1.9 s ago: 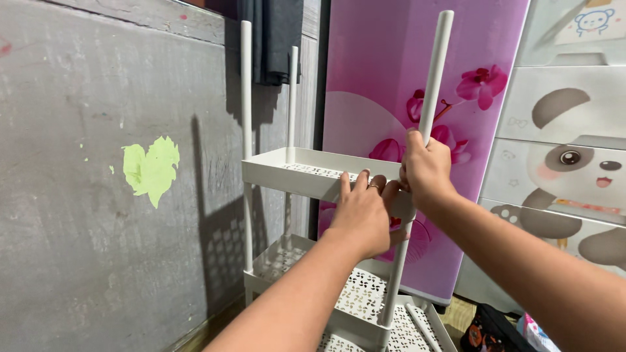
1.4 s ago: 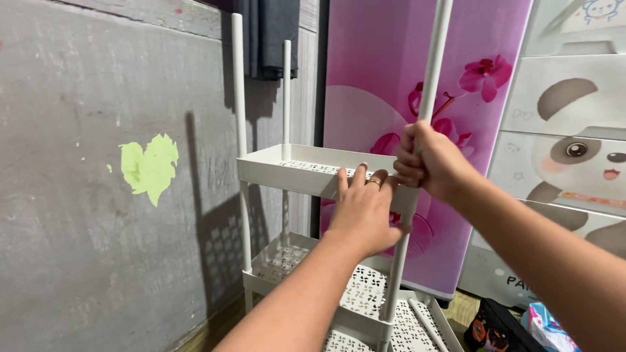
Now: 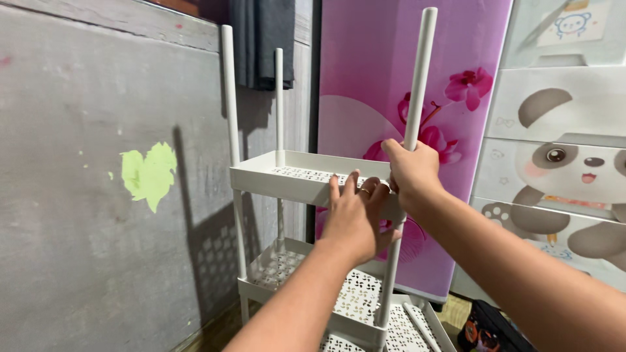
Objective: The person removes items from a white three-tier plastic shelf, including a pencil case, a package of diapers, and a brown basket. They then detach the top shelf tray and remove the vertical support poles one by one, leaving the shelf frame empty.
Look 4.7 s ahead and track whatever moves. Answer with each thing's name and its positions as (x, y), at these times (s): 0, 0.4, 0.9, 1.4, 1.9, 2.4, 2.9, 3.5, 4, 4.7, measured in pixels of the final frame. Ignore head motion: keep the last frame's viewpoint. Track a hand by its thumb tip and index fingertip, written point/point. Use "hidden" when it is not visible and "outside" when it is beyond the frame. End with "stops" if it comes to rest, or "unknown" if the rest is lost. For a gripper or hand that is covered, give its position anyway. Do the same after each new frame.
left hand: (397, 234)/(385, 185) (395, 227)/(379, 187) (405, 204)/(383, 198) (408, 192)/(399, 193) (408, 186)/(403, 187) (407, 179)/(401, 194) (409, 181)/(397, 199) stops
right hand: (385, 143)/(393, 154) (388, 135)/(414, 156) (391, 161)/(401, 165) (396, 158)/(400, 162) (400, 148)/(399, 156) (397, 120)/(402, 137) (396, 118)/(409, 138) (400, 121)/(403, 135) (394, 123)/(400, 138) (392, 118)/(403, 138)

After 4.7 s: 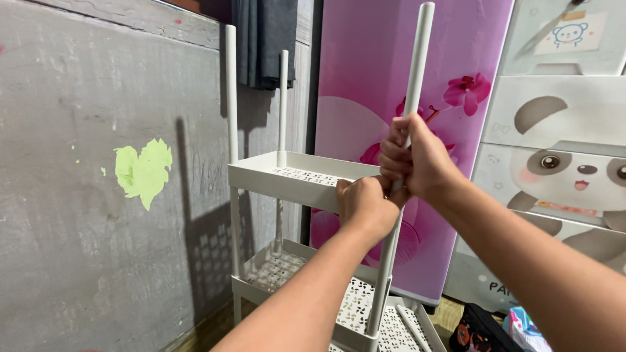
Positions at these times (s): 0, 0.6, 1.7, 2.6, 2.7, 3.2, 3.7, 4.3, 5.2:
white three-tier plastic shelf: (310, 257) (312, 257) (311, 257) (312, 260) (314, 258) (312, 260) (312, 260) (326, 258) (341, 254)
white plastic support pole: (412, 99) (415, 94) (413, 99) (402, 109) (405, 107) (410, 119) (464, 198) (451, 286) (442, 339)
left hand: (412, 187)/(394, 202) (400, 205)/(385, 172) (396, 217)/(380, 185) (398, 225)/(378, 191) (396, 225)/(377, 189) (395, 224)/(377, 186) (399, 225)/(380, 187) (409, 211)/(394, 176) (412, 214)/(400, 173)
right hand: (396, 122)/(406, 143) (396, 137)/(394, 147) (392, 151)/(391, 159) (387, 144)/(404, 159) (388, 146)/(405, 159) (391, 141)/(400, 152) (450, 215)/(447, 218) (449, 288)/(447, 291) (447, 349)/(447, 332)

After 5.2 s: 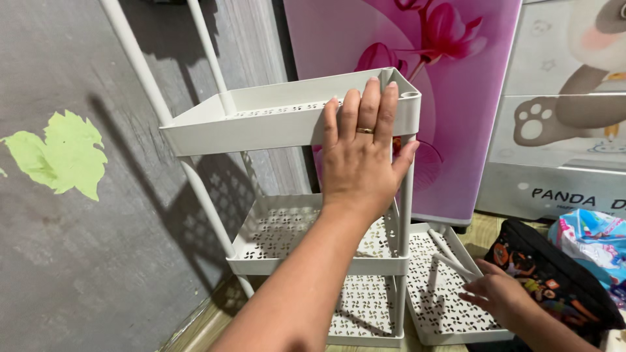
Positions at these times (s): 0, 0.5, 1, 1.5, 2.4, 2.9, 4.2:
white three-tier plastic shelf: (315, 227) (304, 231) (289, 238) (295, 238) (284, 266) (279, 305) (239, 280)
white plastic support pole: (468, 274) (445, 276) stops
white plastic support pole: (127, 41) (127, 41) (127, 41) outside outside outside outside
left hand: (416, 146)/(388, 83) (414, 147)/(388, 78) (349, 160)/(372, 86) (187, 120)/(123, 87) (202, 161)/(152, 125) (300, 197)/(265, 128) (295, 181)/(262, 139)
right hand: (474, 285)/(472, 264) (464, 223)/(452, 222) (387, 135)/(372, 81) (373, 157)/(362, 86) (440, 195)/(386, 111) (244, 53)/(259, 60) (266, 43)/(260, 54)

